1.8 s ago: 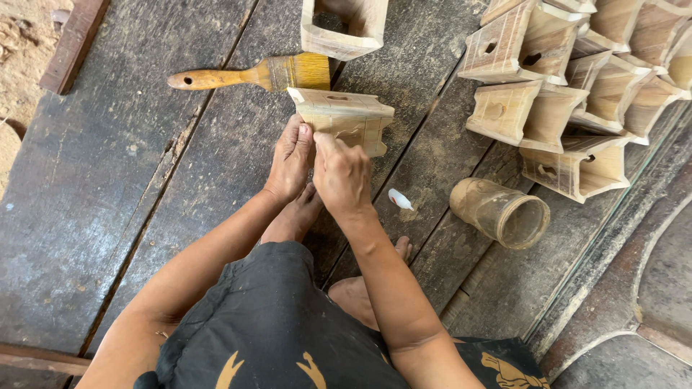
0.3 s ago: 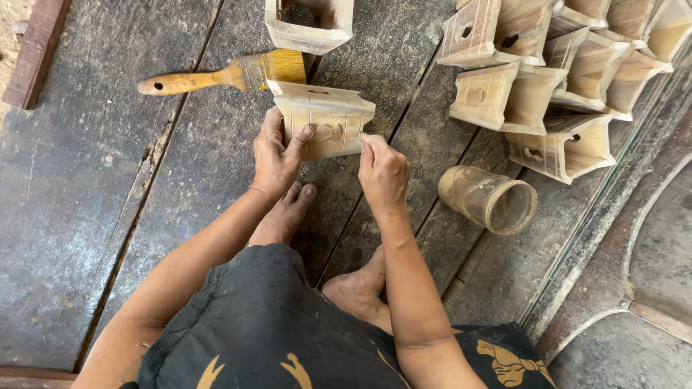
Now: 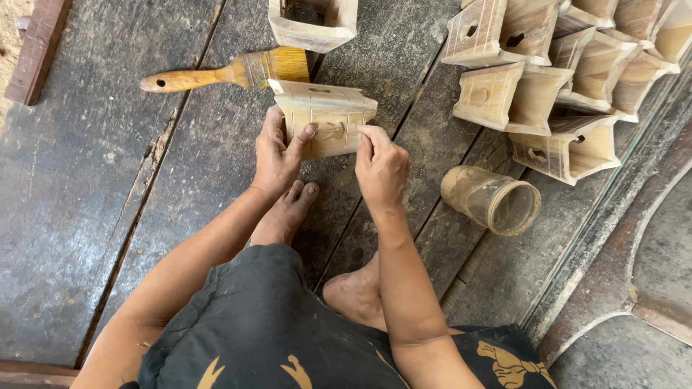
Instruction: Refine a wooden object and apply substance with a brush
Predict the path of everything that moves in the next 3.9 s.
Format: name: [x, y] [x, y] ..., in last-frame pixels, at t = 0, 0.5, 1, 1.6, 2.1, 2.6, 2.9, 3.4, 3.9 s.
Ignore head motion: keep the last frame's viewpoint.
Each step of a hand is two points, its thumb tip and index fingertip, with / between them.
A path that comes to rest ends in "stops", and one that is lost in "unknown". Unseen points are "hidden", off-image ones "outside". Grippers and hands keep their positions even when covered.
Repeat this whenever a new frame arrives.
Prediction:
carved tapered wooden holder: [323, 118] [322, 118] [327, 126] [325, 137] [311, 133] [312, 136] [312, 137] [315, 121] [422, 36]
small thin scraping tool: [358, 126] [347, 140] [360, 176] [377, 144] [364, 133] [343, 131] [341, 152] [367, 168] [421, 147]
left hand: [311, 131]/[297, 118] [312, 133]/[297, 119] [304, 121]/[313, 124] [323, 158]/[323, 143] [293, 138]/[303, 137] [299, 141]/[299, 138] [302, 142]/[302, 138] [313, 163]/[314, 160] [393, 99]/[413, 84]
right hand: [367, 147]/[359, 138] [354, 158]/[347, 151] [367, 190]/[361, 184] [387, 154]/[380, 152] [377, 148]/[370, 141] [348, 146]/[343, 142] [347, 170]/[340, 179] [379, 178]/[369, 175] [428, 157]/[422, 157]

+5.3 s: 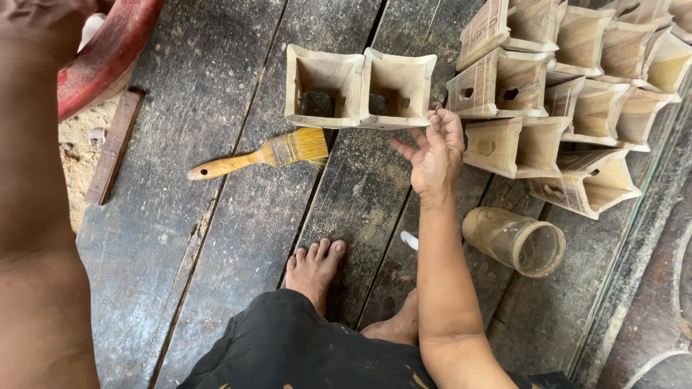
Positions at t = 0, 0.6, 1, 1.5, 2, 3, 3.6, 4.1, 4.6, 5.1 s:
carved tapered wooden holder: [398, 90] [403, 91] [407, 70] [364, 27] [341, 93] [341, 93] hidden hidden hidden hidden
carved tapered wooden holder: [324, 88] [326, 86] [329, 67] [279, 45] [290, 90] stops
carved tapered wooden holder: hidden [47, 34] [39, 30] [25, 53] [330, 175] [343, 175] [356, 177] [360, 178] stops
small thin scraping tool: [437, 109] [337, 101] [343, 75] [303, 36] [418, 175] [372, 173] [385, 201] [374, 193] [363, 186] [361, 211]
left hand: [60, 31]/[107, 17] [214, 216]/[222, 175] [318, 322]/[339, 247] [319, 327]/[339, 247] [310, 195]/[302, 186] [332, 204]/[311, 191] [343, 200]/[324, 187] [333, 199]/[332, 189] [339, 200]/[337, 190] [338, 196]/[336, 189]
right hand: [435, 125]/[434, 119] [352, 109]/[348, 115] [363, 91]/[353, 89] [319, 44]/[317, 53] [425, 189]/[419, 183] [382, 190]/[374, 180] [394, 219]/[387, 210] [385, 208]/[376, 200] [371, 202]/[363, 191] [370, 225]/[361, 217]

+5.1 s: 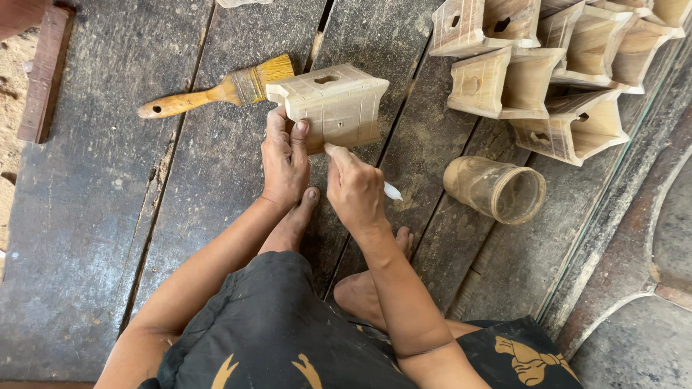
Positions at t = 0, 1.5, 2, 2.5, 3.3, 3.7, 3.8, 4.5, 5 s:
small thin scraping tool: [325, 146] [313, 146] [357, 128] [363, 112] [342, 135] [332, 113] [332, 116] [359, 136] [362, 108]
left hand: [298, 128]/[296, 120] [293, 132]/[301, 125] [285, 127]/[294, 118] [316, 131]/[296, 120] [308, 126]/[300, 117] [311, 131]/[304, 122] [311, 131]/[303, 122] [301, 126]/[292, 114] [304, 127]/[295, 115]
right hand: [335, 161]/[325, 153] [322, 164]/[312, 153] [363, 147]/[355, 137] [372, 133]/[366, 121] [352, 154]/[344, 146] [341, 134]/[335, 121] [340, 134]/[334, 122] [365, 154]/[355, 145] [371, 128]/[366, 117]

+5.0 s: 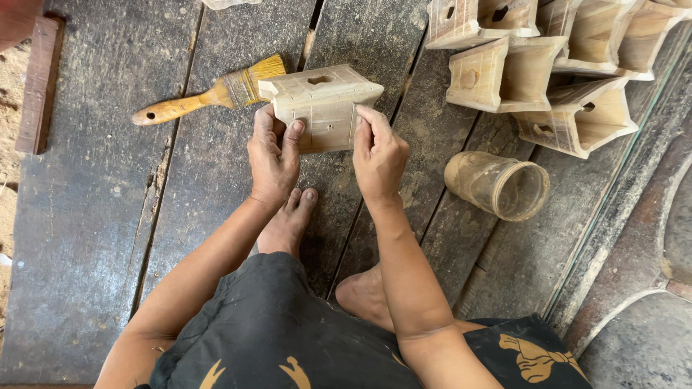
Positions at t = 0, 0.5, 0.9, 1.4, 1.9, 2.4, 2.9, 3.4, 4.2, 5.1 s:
carved tapered wooden holder: [321, 108] [323, 107] [322, 106] [324, 107] [323, 107] [314, 111] [306, 124] [323, 142] [318, 114] [314, 116]
small thin scraping tool: [356, 106] [351, 143] [371, 127] [371, 109] [364, 133] [370, 128] [376, 123] [353, 171] [355, 118] [340, 169]
left hand: [297, 127]/[287, 115] [298, 121]/[288, 112] [295, 127]/[284, 116] [297, 128]/[286, 117] [295, 127]/[285, 115] [284, 123]/[276, 115] [272, 142]/[265, 107] [315, 110]/[311, 68] [305, 119]/[297, 123] [297, 132]/[285, 137]
right hand: [365, 125]/[360, 115] [358, 158]/[351, 153] [380, 143]/[372, 136] [380, 128]/[372, 118] [372, 154]/[366, 146] [353, 198]/[349, 192] [385, 139]/[375, 136] [345, 174]/[338, 173] [362, 132]/[357, 125] [347, 180]/[340, 178]

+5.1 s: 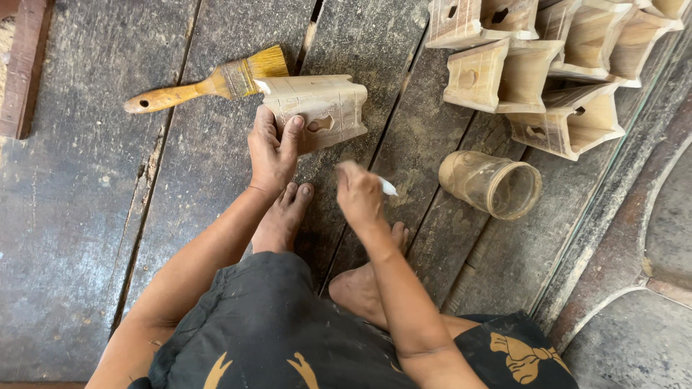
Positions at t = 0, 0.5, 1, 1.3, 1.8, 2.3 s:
small thin scraping tool: [337, 166] [359, 108] [358, 140] [343, 151] [298, 116] [305, 161]
left hand: [296, 127]/[283, 132] [298, 131]/[283, 136] [297, 129]/[284, 135] [282, 121]/[288, 130] [273, 125]/[299, 131] [273, 120]/[298, 124]
right hand: [344, 178]/[336, 175] [367, 125]/[362, 118] [364, 155]/[357, 149] [347, 167]/[341, 161] [306, 132]/[300, 122] [312, 178]/[305, 175]

